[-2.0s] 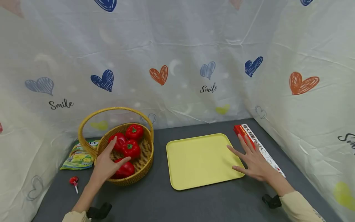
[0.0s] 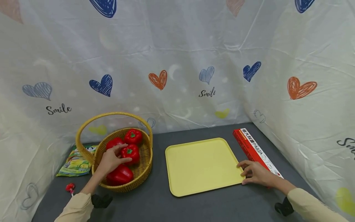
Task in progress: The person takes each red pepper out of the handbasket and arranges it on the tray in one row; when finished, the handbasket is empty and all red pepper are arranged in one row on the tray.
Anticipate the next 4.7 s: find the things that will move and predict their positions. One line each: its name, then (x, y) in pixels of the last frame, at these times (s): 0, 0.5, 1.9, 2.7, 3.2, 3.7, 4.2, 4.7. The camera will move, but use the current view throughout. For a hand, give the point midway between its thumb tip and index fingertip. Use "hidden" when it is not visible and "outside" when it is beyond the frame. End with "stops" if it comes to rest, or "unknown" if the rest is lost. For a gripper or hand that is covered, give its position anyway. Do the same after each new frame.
red bell pepper: (130, 154) (129, 154) (177, 152) (202, 142) (214, 141) (217, 138) (219, 138) (221, 137)
left hand: (128, 152) (126, 151) (174, 148) (201, 139) (213, 137) (216, 134) (217, 134) (219, 133)

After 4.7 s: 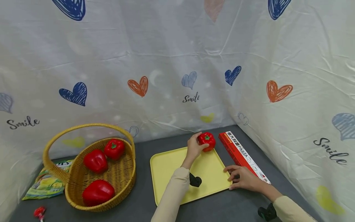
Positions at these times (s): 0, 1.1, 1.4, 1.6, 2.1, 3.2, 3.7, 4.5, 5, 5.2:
red bell pepper: (114, 149) (114, 149) (114, 149) (114, 149) (114, 149) (116, 148) (120, 151) (114, 159) (127, 170) (141, 167)
left hand: (204, 138) (202, 139) (190, 141) (181, 144) (128, 157) (111, 147) (116, 147) (108, 157) (122, 166) (137, 164)

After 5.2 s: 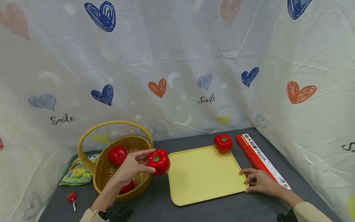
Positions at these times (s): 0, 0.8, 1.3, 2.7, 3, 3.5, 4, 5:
red bell pepper: (159, 162) (187, 151) (189, 148) (207, 146) stops
left hand: (154, 159) (183, 148) (187, 145) (205, 144) (206, 144) (200, 141) (161, 148) (116, 150)

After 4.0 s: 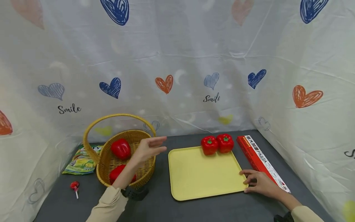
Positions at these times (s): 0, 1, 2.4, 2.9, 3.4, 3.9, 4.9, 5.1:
red bell pepper: (121, 149) (123, 149) (143, 156) (143, 157) (144, 160) (141, 152) (142, 153) (150, 156)
left hand: (165, 143) (120, 143) (138, 145) (139, 149) (143, 151) (140, 146) (138, 149) (145, 151)

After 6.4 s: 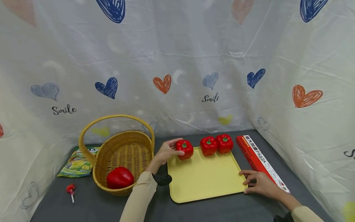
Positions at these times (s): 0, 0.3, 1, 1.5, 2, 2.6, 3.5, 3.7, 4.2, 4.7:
red bell pepper: (184, 150) (188, 149) (192, 148) stops
red bell pepper: (120, 178) (120, 178) (120, 178) (120, 178) (120, 178) (120, 178) (121, 178) (129, 174) stops
left hand: (183, 146) (187, 145) (191, 144) (192, 144) (188, 142) (165, 149) (117, 160) (123, 158) (125, 160) (127, 162)

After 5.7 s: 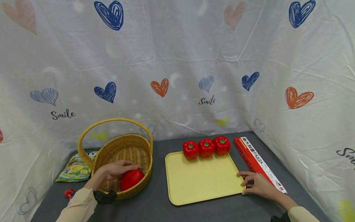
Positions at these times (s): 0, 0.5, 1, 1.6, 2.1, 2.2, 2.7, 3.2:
red bell pepper: (131, 179) (133, 169) (129, 158) (131, 159) (152, 159) (158, 157) (172, 155) hidden
left hand: (136, 168) (130, 161) (125, 155) (125, 154) (147, 154) (153, 153) (170, 151) unknown

